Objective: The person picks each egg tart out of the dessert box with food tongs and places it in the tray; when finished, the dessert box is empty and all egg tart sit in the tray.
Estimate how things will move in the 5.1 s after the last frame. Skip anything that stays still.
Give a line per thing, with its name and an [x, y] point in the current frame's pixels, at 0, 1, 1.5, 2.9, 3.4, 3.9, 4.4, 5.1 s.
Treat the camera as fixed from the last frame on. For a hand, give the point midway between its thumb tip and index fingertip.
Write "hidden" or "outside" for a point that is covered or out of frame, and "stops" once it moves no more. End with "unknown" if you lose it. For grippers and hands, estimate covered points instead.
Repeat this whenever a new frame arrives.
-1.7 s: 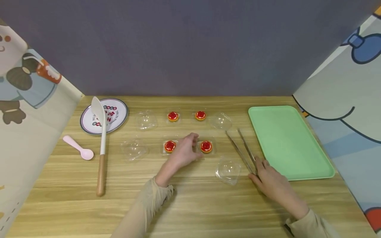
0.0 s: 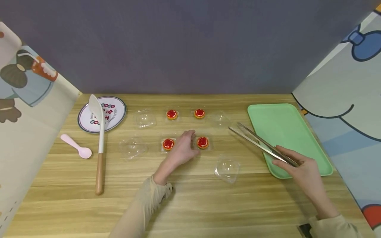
metal food tongs: [264, 145] [243, 149] [241, 146] [241, 145] [246, 144] [263, 141] [278, 137] [296, 137]
red-topped egg tart: [202, 142] [202, 142] [202, 142] [205, 140] [209, 136] [224, 128] [241, 122] [264, 121]
right hand: [279, 155] [256, 155] [252, 153] [251, 151] [258, 151] [276, 148] [291, 144] [309, 145]

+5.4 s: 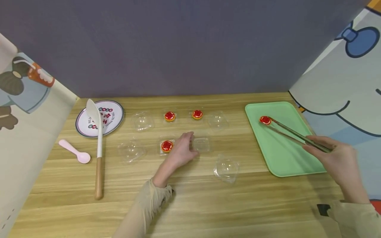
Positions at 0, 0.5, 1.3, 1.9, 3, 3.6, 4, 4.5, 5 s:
metal food tongs: [297, 136] [297, 136] [288, 133] [248, 137] [210, 142] [201, 143] [198, 142] stops
left hand: [197, 144] [197, 145] [197, 143] [182, 137] [164, 144] stops
right hand: [310, 143] [310, 144] [302, 142] [263, 142] [220, 143] [210, 145] [207, 146] stops

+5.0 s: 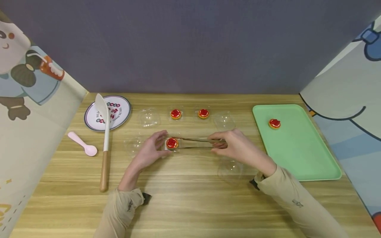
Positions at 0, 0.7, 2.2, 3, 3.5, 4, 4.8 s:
metal food tongs: [201, 143] [204, 142] [260, 135] [288, 134] [301, 137] [318, 139] [324, 143]
red-topped egg tart: [172, 143] [173, 140] [225, 121] [252, 117] [266, 119] [283, 118] [295, 124]
right hand: [212, 147] [214, 146] [273, 142] [300, 143] [314, 147] [330, 148] [343, 153]

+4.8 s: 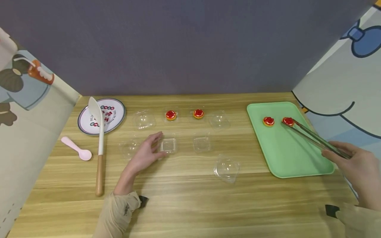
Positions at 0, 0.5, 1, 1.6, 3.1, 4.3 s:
metal food tongs: [316, 139] [315, 139] [319, 141] [310, 134] [195, 119] [192, 117]
left hand: [165, 144] [165, 143] [165, 143] [160, 129] [165, 114] [165, 115]
right hand: [335, 148] [332, 148] [339, 149] [326, 142] [205, 122] [200, 120]

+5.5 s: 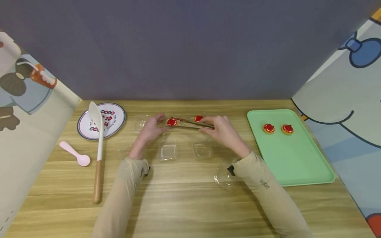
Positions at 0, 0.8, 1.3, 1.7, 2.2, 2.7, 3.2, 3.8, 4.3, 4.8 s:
metal food tongs: [193, 124] [197, 125] [210, 128] [219, 130] [236, 134] [251, 140] [274, 148] [287, 158] [300, 165] [305, 170]
red-topped egg tart: [172, 122] [174, 121] [185, 122] [193, 122] [208, 124] [222, 127] [244, 132] [258, 140] [271, 145] [276, 149]
right hand: [200, 127] [207, 128] [222, 131] [231, 134] [248, 139] [263, 146] [286, 155] [301, 168] [314, 174] [321, 180]

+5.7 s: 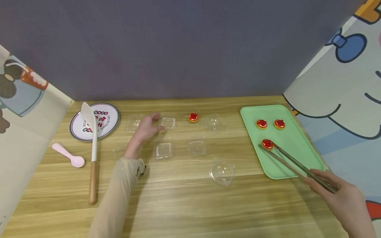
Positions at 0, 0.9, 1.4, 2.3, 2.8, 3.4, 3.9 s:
metal food tongs: [298, 167] [275, 146] [234, 128] [215, 120] [214, 120] stops
left hand: [162, 120] [171, 116] [186, 117] [193, 120] [189, 119] [188, 119] [188, 124]
right hand: [314, 175] [289, 155] [246, 133] [226, 123] [225, 123] [223, 122] [221, 123]

